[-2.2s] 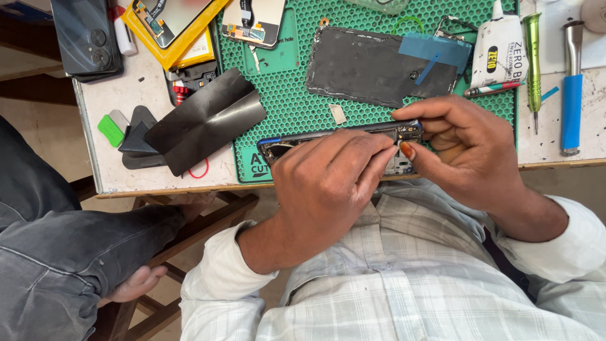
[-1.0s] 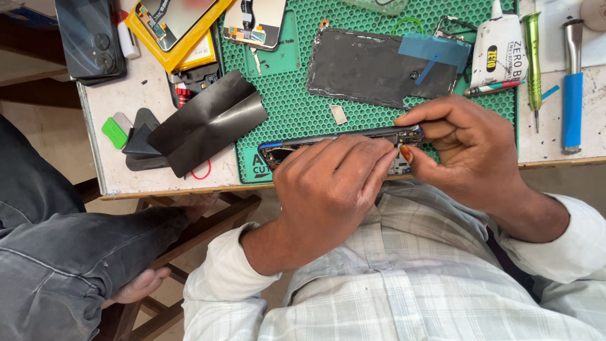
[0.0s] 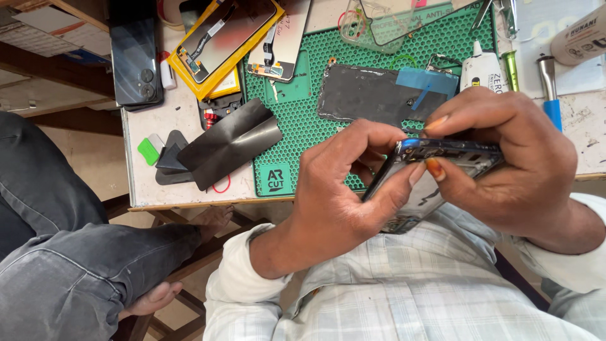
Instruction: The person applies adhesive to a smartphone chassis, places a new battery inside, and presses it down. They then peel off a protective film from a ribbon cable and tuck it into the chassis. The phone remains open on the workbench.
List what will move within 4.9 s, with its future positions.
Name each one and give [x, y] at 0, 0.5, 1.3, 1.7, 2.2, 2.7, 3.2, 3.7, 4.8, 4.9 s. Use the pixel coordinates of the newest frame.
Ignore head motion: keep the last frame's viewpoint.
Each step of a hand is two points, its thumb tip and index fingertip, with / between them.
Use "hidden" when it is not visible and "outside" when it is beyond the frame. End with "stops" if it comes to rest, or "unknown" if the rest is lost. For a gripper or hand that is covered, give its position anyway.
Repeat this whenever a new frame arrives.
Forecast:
blue smartphone chassis: [431, 178] [427, 168] [431, 177] [416, 187] [371, 116] [377, 128] [380, 142] [382, 162] stops
black ribbon cable: [428, 198] [432, 195] [439, 190] [397, 199] [359, 136] [367, 158] [421, 145] [409, 182] [378, 195] [375, 194]
left hand: [418, 170]/[402, 148] [409, 159]/[403, 142] [404, 163]/[405, 145] [378, 159]/[379, 146] [341, 148]/[334, 132] [360, 172]/[344, 153] [357, 184]/[336, 161] [375, 215]/[337, 196] [386, 230]/[327, 141] [387, 231]/[329, 138]
right hand: [427, 160]/[449, 119] [428, 157]/[441, 125] [427, 163]/[439, 129] [402, 163]/[439, 108] [366, 140]/[361, 123] [378, 145]/[382, 148] [421, 129]/[423, 139] [420, 184]/[405, 176] [392, 202]/[383, 185] [390, 201]/[381, 186]

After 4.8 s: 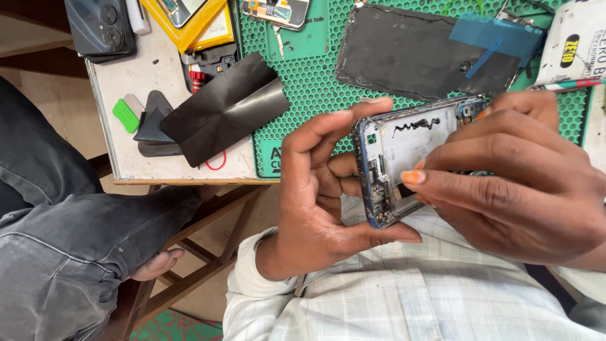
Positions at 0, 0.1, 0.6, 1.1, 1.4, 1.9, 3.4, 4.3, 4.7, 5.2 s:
blue smartphone chassis: [417, 156] [416, 157] [422, 158] [422, 159] [423, 159] [426, 159] [419, 166] [412, 183] [410, 186] [419, 189]
black ribbon cable: [405, 191] [401, 190] [452, 181] [448, 186] [449, 187] [433, 188] hidden [430, 217] [429, 223] hidden
left hand: [413, 238]/[346, 123] [414, 238]/[350, 118] [422, 240]/[360, 118] [422, 245]/[365, 118] [422, 245]/[365, 118] [426, 247]/[369, 123] [436, 244]/[372, 129] [445, 268]/[365, 140] [441, 273]/[357, 151] [445, 267]/[362, 158]
right hand: [419, 197]/[414, 183] [416, 196]/[412, 185] [419, 205]/[408, 191] [424, 200]/[402, 191] [424, 200]/[403, 193] [410, 215]/[405, 194] [393, 232]/[416, 196] [408, 243]/[428, 197] [418, 250]/[436, 210] [407, 255]/[427, 219]

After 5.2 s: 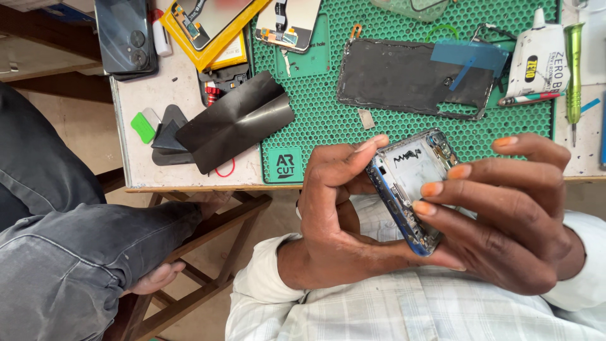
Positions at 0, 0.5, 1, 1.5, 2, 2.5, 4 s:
blue smartphone chassis: [415, 187] [414, 174] [413, 165] [387, 158] [385, 149] [387, 143] [395, 145]
left hand: [443, 260]/[363, 156] [449, 234]/[375, 145] [441, 219]/[366, 132] [392, 210]/[343, 118] [355, 190]/[326, 120] [353, 182]/[336, 118] [348, 150]/[331, 127]
right hand: [407, 250]/[423, 214] [406, 231]/[425, 189] [401, 209]/[414, 183] [397, 203]/[391, 156] [575, 18]/outside [97, 113]/[99, 84] unknown

